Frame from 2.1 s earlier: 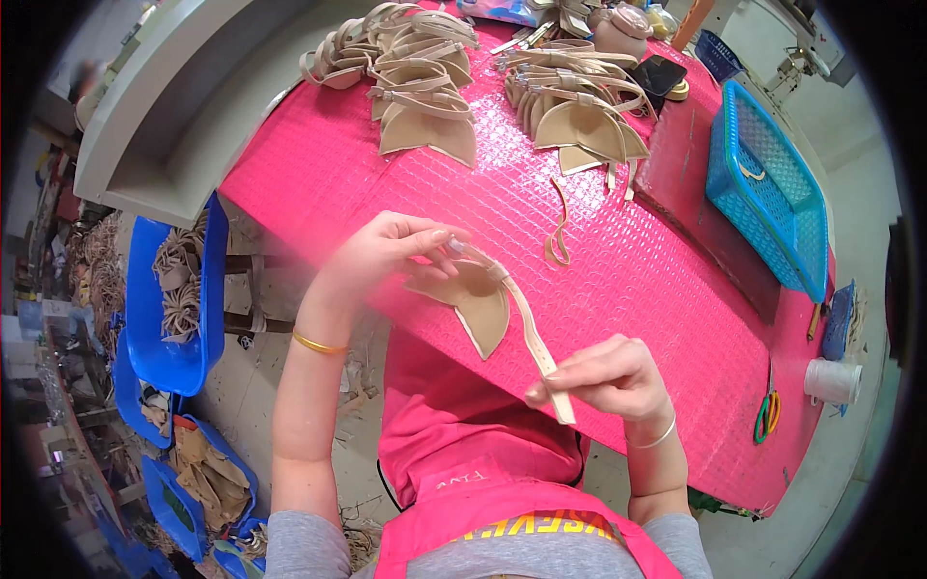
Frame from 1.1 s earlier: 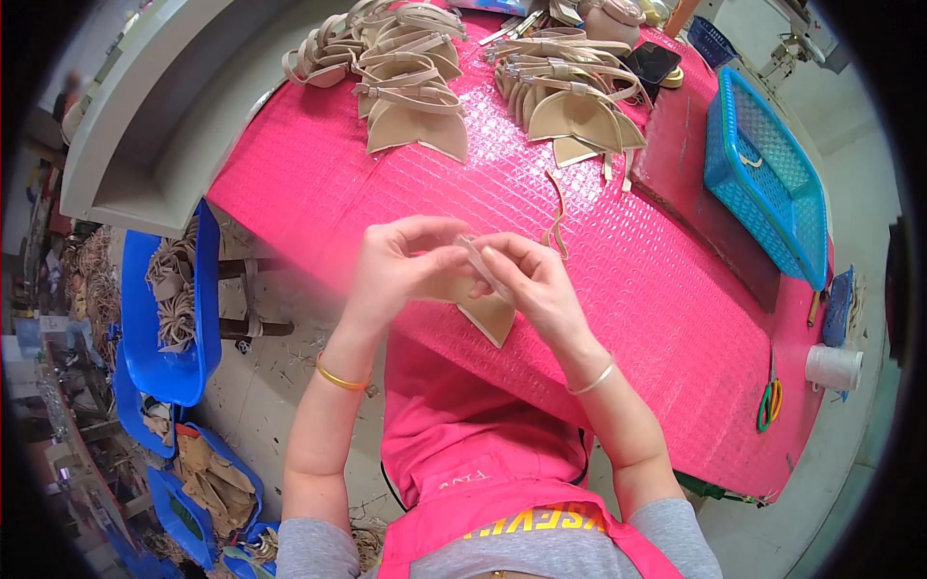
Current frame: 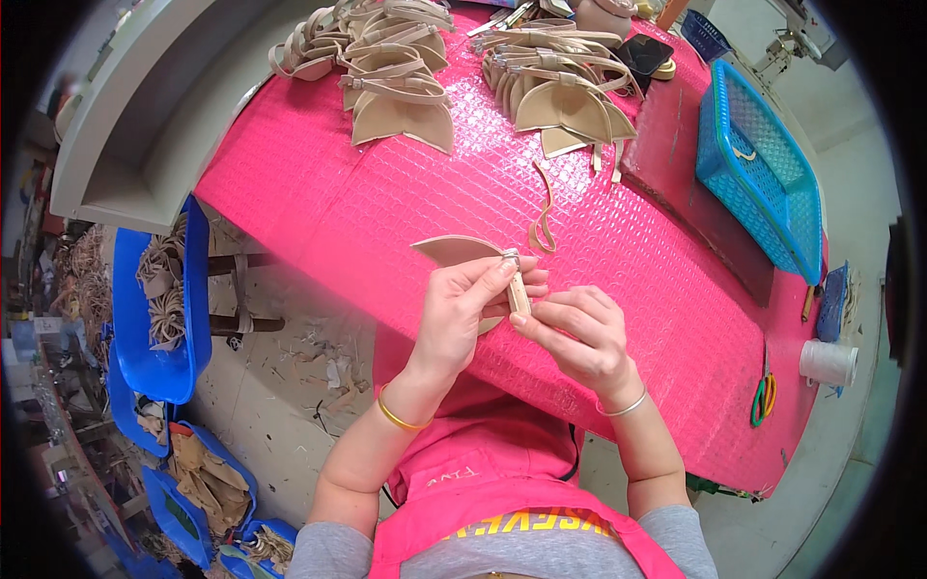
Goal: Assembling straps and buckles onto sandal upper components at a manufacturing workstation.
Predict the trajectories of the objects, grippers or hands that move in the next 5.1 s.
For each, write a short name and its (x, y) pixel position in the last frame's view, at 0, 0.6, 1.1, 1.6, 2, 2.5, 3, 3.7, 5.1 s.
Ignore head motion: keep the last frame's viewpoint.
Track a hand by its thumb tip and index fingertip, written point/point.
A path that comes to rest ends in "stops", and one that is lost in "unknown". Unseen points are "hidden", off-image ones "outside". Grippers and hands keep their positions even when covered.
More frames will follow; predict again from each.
beige sandal heel piece with buckle strap: (466, 255) (480, 259) (454, 261) (458, 262) (463, 267) (452, 235) (429, 118) stops
beige sandal heel piece with buckle strap: (563, 109) (563, 109) (563, 109) (563, 109) (563, 109) (563, 109) (565, 110) (448, 287) (460, 296)
thin loose beige strap: (543, 217) (543, 217) (543, 217) (543, 217) (543, 217) (570, 298) hidden hidden hidden
left hand: (509, 265)/(531, 261) (503, 279)/(532, 293) (487, 287)/(496, 256) (494, 286)/(502, 271) (499, 297)/(500, 284) (404, 189)/(403, 186) (384, 124)/(364, 110) (444, 218)/(431, 215) (441, 238)/(458, 221)
right hand: (542, 336)/(523, 317) (535, 259)/(534, 264) (518, 279)/(507, 281) (524, 285)/(532, 297) (497, 244)/(497, 255) (578, 315)/(577, 311) (582, 86)/(590, 74) (613, 406)/(591, 387) (463, 238)/(455, 241)

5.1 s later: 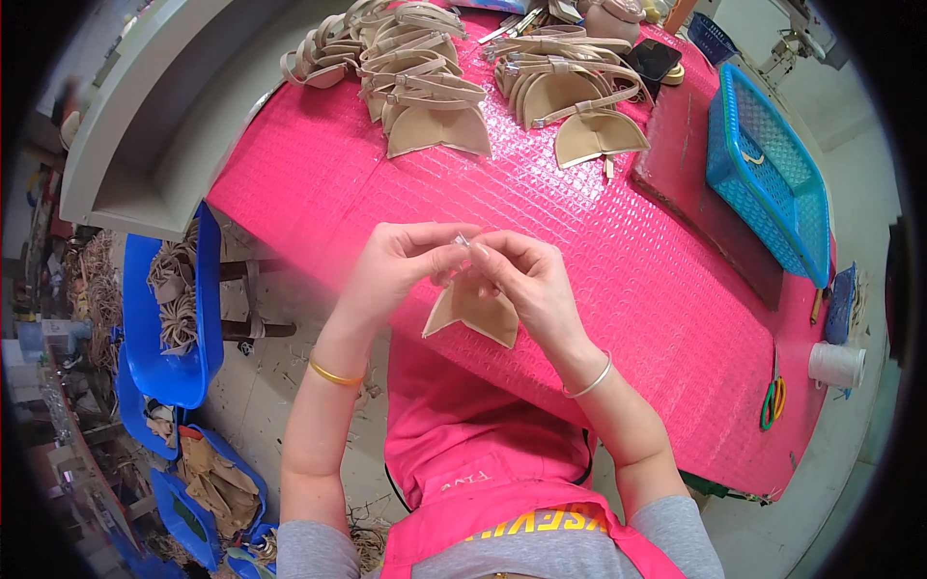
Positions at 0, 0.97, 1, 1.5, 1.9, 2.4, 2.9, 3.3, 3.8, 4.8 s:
beige sandal heel piece with buckle strap: (475, 305) (505, 295) (506, 296) (502, 245) (491, 257) (502, 247) (510, 238) (495, 239) (486, 241) (443, 122)
left hand: (456, 248)/(473, 230) (493, 248)/(495, 235) (508, 267)/(513, 258) (533, 259)/(555, 256) (533, 266)/(547, 263) (534, 294)/(541, 266) (530, 285)/(547, 261) (523, 279)/(526, 263) (515, 278)/(517, 269) (422, 133)/(378, 105)
right hand: (478, 247)/(470, 250) (525, 257)/(517, 236) (527, 262)/(517, 242) (558, 320)/(548, 309) (550, 332)/(546, 323) (573, 254)/(563, 261) (559, 281)/(565, 294) (541, 263)/(531, 245) (534, 266)/(522, 249) (599, 127)/(603, 119)

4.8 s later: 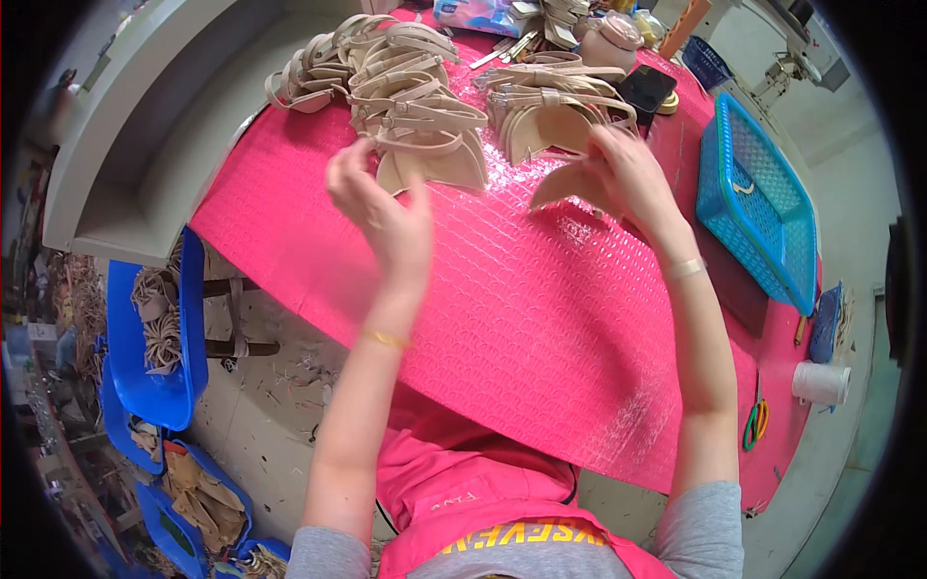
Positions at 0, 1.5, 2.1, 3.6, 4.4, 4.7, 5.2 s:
beige sandal heel piece with buckle strap: (579, 185) (494, 326) (497, 330) (519, 287) (503, 304) (500, 306) (507, 299)
left hand: (408, 168)/(364, 139) (493, 257)/(498, 247) (504, 276)/(507, 257) (552, 299)/(571, 302) (544, 307)/(560, 308) (539, 304)/(554, 305) (543, 341)/(550, 313)
right hand: (591, 161)/(596, 153) (528, 291)/(520, 300) (523, 286)/(506, 280) (560, 328)/(560, 327) (547, 383)/(554, 391) (545, 389)/(548, 396) (584, 299)/(571, 296)

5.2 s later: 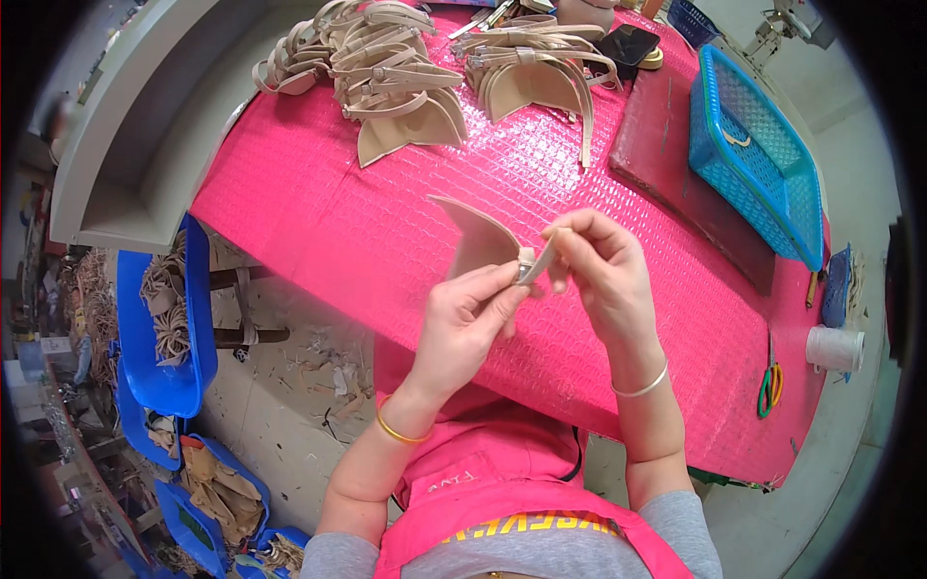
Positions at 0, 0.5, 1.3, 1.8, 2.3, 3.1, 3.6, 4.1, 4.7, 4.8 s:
beige sandal heel piece with buckle strap: (482, 242) (468, 241) (448, 259) (409, 121) (418, 119) stops
beige sandal heel piece with buckle strap: (533, 87) (533, 87) (533, 87) (515, 87) (513, 277) (449, 299) (451, 298) (458, 301) (466, 295) (483, 276)
left hand: (524, 286)/(532, 259) (507, 277)/(513, 236) (509, 290)/(506, 269) (382, 137)/(363, 141) (490, 245)/(491, 234) (446, 238)/(452, 234) (470, 221)/(482, 219) (464, 242)/(471, 209) (473, 227)/(480, 182) (454, 225)/(451, 194)
right hand: (562, 238)/(549, 237) (531, 268)/(539, 288) (505, 222)/(500, 232) (530, 63)/(529, 42) (546, 246)/(544, 227) (544, 313)/(531, 289) (498, 247)/(488, 259) (489, 252)/(479, 262) (502, 240)/(485, 240) (524, 248)/(506, 247)

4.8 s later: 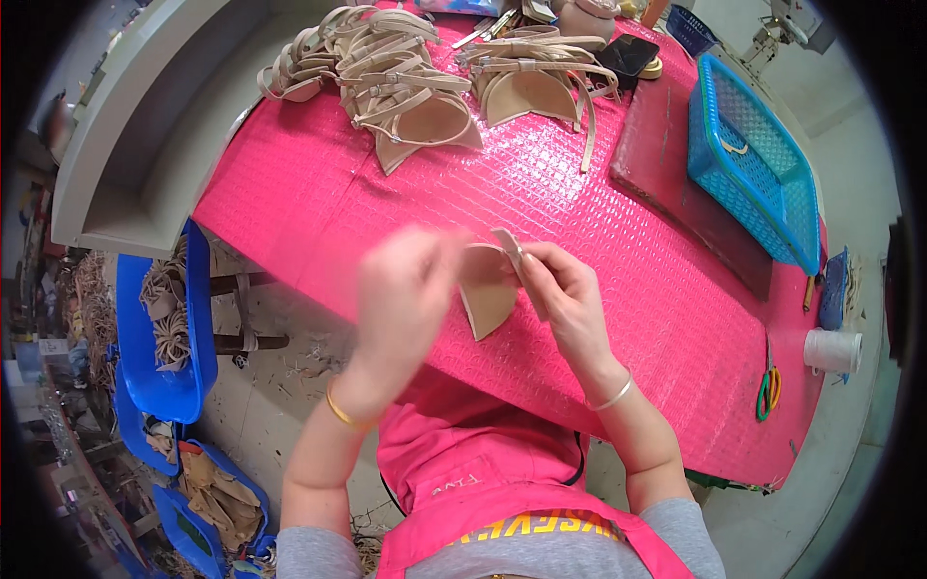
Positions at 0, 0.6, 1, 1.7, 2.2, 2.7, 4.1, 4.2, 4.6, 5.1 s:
beige sandal heel piece with buckle strap: (426, 127) (426, 127) (426, 127) (426, 127) (426, 127) (426, 127) (430, 255) (443, 273) stops
beige sandal heel piece with buckle strap: (488, 287) (485, 260) (466, 259) (479, 262) (485, 269) (482, 273) (587, 226) stops
left hand: (458, 236)/(456, 205) (524, 271)/(550, 273) (510, 267)/(537, 269) (516, 305)/(535, 294) (514, 309)/(533, 284) (521, 313)/(523, 298) (433, 269)/(450, 282) (445, 293)/(455, 308) (441, 304)/(445, 323) (437, 308)/(435, 320)
right hand: (527, 258)/(509, 257) (551, 337)/(541, 324) (543, 346)/(534, 337) (551, 275)/(543, 281) (537, 308)/(552, 320) (518, 293)/(509, 280) (480, 277)/(498, 289) (486, 301)/(505, 302) (454, 309)/(459, 281) (464, 296)/(463, 287)

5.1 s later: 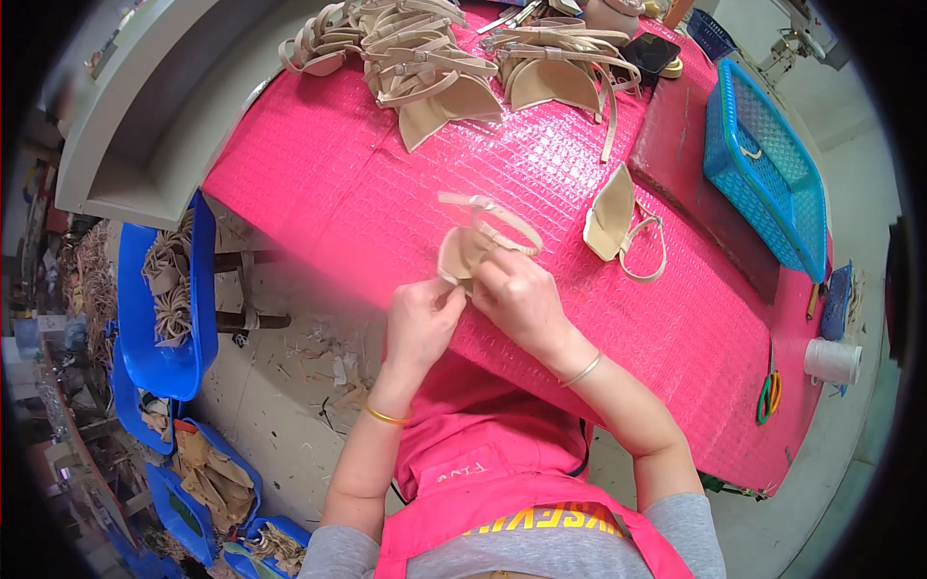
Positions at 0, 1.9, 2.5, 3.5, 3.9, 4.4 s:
beige sandal heel piece with buckle strap: (468, 255) (472, 244) (489, 279) (485, 271) (453, 268) (447, 261)
left hand: (456, 287)/(453, 299) (473, 230)/(468, 209) (473, 251)/(466, 234) (465, 249)/(461, 240) (438, 253)/(436, 242) (428, 253)/(429, 249)
right hand: (483, 277)/(484, 267) (525, 280)/(539, 244) (514, 255)/(508, 267) (496, 290)/(519, 259) (457, 335)/(473, 266) (441, 347)/(450, 281)

